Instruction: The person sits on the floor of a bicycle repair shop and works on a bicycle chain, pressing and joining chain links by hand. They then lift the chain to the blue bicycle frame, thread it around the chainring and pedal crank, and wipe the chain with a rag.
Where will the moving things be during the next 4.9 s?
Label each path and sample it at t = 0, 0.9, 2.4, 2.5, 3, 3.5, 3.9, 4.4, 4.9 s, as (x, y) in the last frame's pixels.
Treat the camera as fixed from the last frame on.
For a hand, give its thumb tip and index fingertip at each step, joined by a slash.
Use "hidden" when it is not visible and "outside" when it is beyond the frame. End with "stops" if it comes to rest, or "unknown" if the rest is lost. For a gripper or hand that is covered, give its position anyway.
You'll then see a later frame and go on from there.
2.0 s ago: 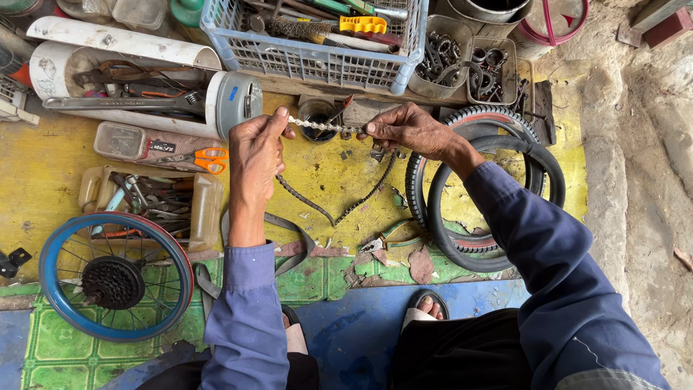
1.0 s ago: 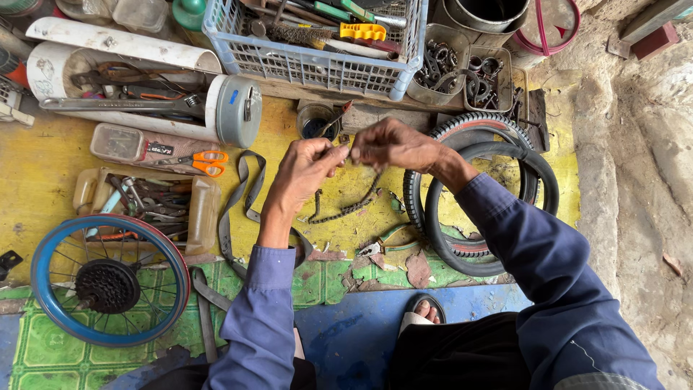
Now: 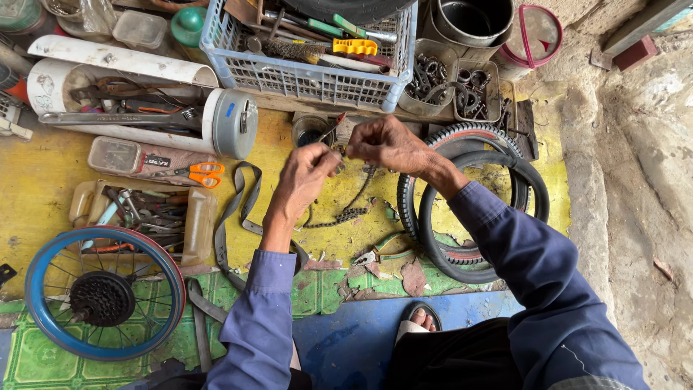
left hand: (337, 155)/(338, 165) (340, 152)/(342, 160) (340, 154)/(333, 172) (339, 154)/(336, 167) (338, 155)/(340, 164) (336, 150)/(330, 169) (334, 154)/(339, 159) (331, 159)/(335, 164) (319, 151)/(321, 153)
right hand: (352, 155)/(354, 160) (356, 165)/(355, 174) (353, 158)/(357, 160) (357, 154)/(355, 156) (355, 160)/(349, 160) (352, 155)/(351, 158) (355, 156)/(351, 156) (350, 162)/(345, 155) (350, 159)/(347, 166)

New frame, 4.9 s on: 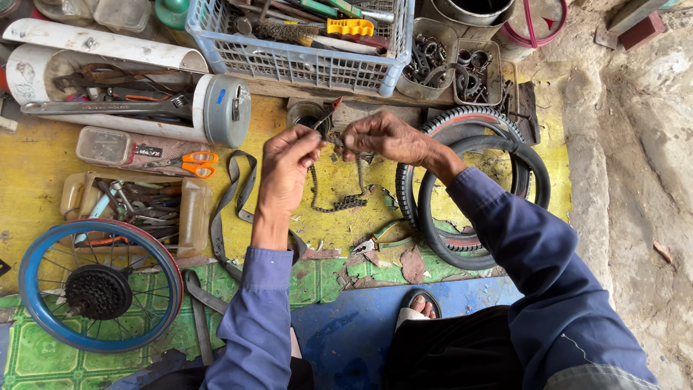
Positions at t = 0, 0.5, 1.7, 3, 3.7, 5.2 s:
bicycle chain: (341, 186) (334, 174) (337, 178) (336, 179) (335, 178) (338, 170)
left hand: (314, 139)/(317, 140) (317, 130)/(331, 142) (313, 134)/(322, 144) (315, 137)/(324, 135) (314, 128)/(331, 148) (321, 132)/(340, 143)
right hand: (346, 147)/(344, 154) (347, 129)/(342, 140) (362, 123)/(358, 134) (345, 149)/(342, 154) (346, 138)/(349, 141) (345, 133)/(349, 148)

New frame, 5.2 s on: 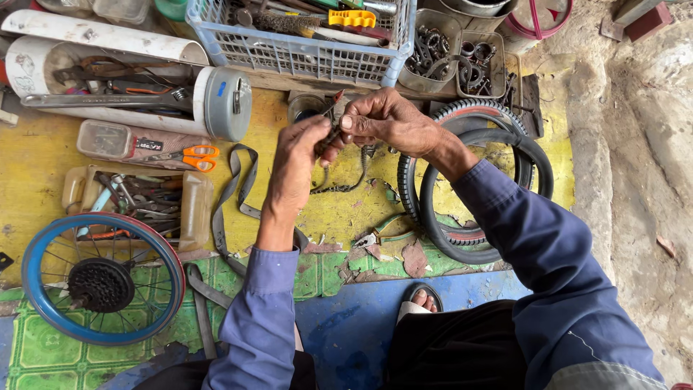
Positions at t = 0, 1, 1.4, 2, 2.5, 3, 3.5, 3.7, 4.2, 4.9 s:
bicycle chain: (340, 163) (339, 157) (344, 165) (336, 168) (341, 176) (342, 164) (339, 170) (336, 165) (339, 168) (327, 178)
left hand: (323, 125)/(341, 136) (293, 114)/(299, 124) (326, 118)/(347, 125) (305, 118)/(312, 135) (340, 121)/(334, 145) (332, 117)/(345, 134) (320, 117)/(323, 143) (331, 116)/(348, 136) (310, 128)/(315, 140) (301, 136)/(306, 149)
right hand: (347, 126)/(351, 140) (360, 132)/(361, 143) (356, 115)/(354, 124) (367, 121)/(365, 126) (352, 132)/(347, 143) (360, 114)/(359, 125) (357, 122)/(360, 134) (348, 127)/(355, 141) (363, 126)/(361, 135) (336, 125)/(335, 135)

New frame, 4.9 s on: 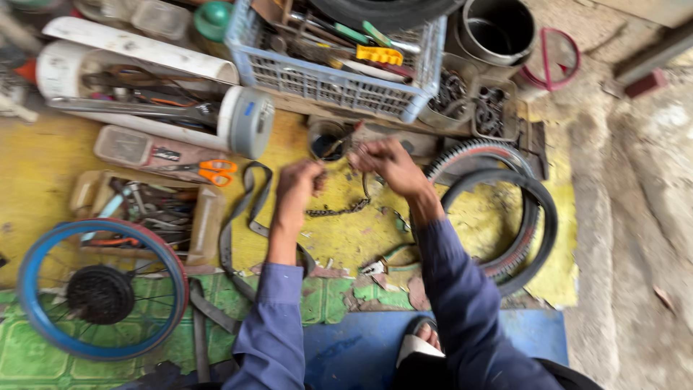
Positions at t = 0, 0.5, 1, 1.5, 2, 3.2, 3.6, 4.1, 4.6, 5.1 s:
bicycle chain: (342, 204) (332, 208) (337, 209) (325, 212) (313, 198) (317, 206) (319, 206) stops
small red-handled brush: (341, 141) (341, 141) (341, 141) (341, 141) (341, 141) (339, 139) (338, 143) (358, 155) (349, 156) (348, 149)
left hand: (321, 160)/(325, 173) (328, 164)/(340, 171) (339, 174)/(344, 179) (312, 162)/(333, 174) (274, 151)/(305, 152) (269, 173)/(305, 180) (269, 169)/(305, 175) (280, 160)/(315, 171) (286, 161)/(319, 171) (295, 184)/(301, 188)
right hand: (357, 153)/(354, 162) (352, 155)/(332, 182) (342, 161)/(342, 152) (329, 173)/(322, 170) (308, 196)/(303, 196) (331, 140)/(338, 138) (331, 141)/(333, 137) (363, 147)/(358, 157) (347, 147)/(346, 159) (340, 158)/(344, 138)

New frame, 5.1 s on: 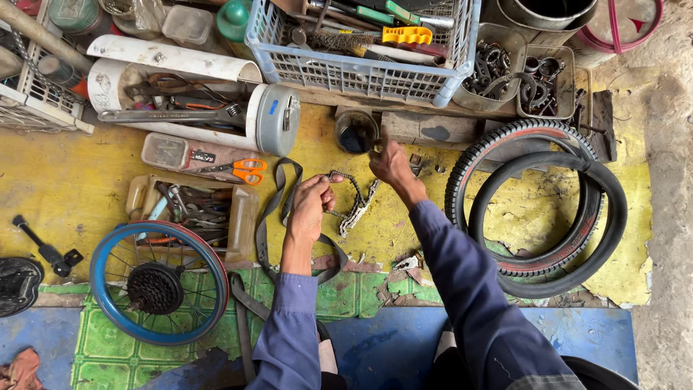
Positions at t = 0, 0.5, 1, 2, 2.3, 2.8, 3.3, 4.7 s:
bicycle chain: (353, 204) (344, 197) (349, 203) (371, 206) (373, 210) (382, 209) (377, 207) (382, 202)
small red-handled brush: (379, 139) (366, 147) stops
left hand: (325, 179)/(331, 182) (331, 169)/(343, 162) (324, 161)/(335, 165) (366, 168)/(373, 178) (359, 162)/(364, 168) (378, 170)/(379, 174) (378, 174)/(381, 178) (351, 156)/(357, 165)
right hand: (371, 148)/(375, 127) (339, 174)/(340, 166) (348, 185)/(345, 198) (381, 164)/(380, 171) (376, 168)/(376, 177) (389, 165)/(386, 176) (396, 172)/(390, 177) (401, 174)/(400, 183)

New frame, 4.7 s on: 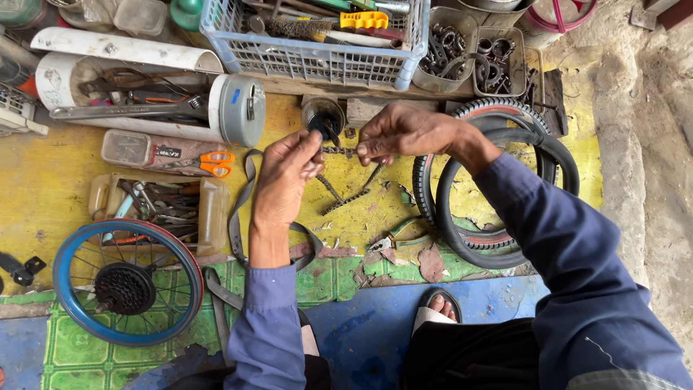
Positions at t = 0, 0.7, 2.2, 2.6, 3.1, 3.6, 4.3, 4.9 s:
bicycle chain: (346, 181) (351, 182) (350, 178) (353, 175) (352, 175) (347, 176) (348, 165) (354, 172)
left hand: (313, 137)/(320, 146) (329, 140)/(335, 153) (332, 134)/(352, 154) (343, 155)/(349, 167) (316, 134)/(324, 140) (316, 135)/(322, 147) (305, 128)/(314, 145) (313, 135)/(318, 148)
right hand: (363, 153)/(364, 162) (361, 140)/(367, 154) (360, 147)/(364, 151) (374, 139)/(368, 147) (370, 150)/(367, 157) (358, 153)/(355, 160) (375, 137)/(368, 143) (367, 150)/(366, 161)

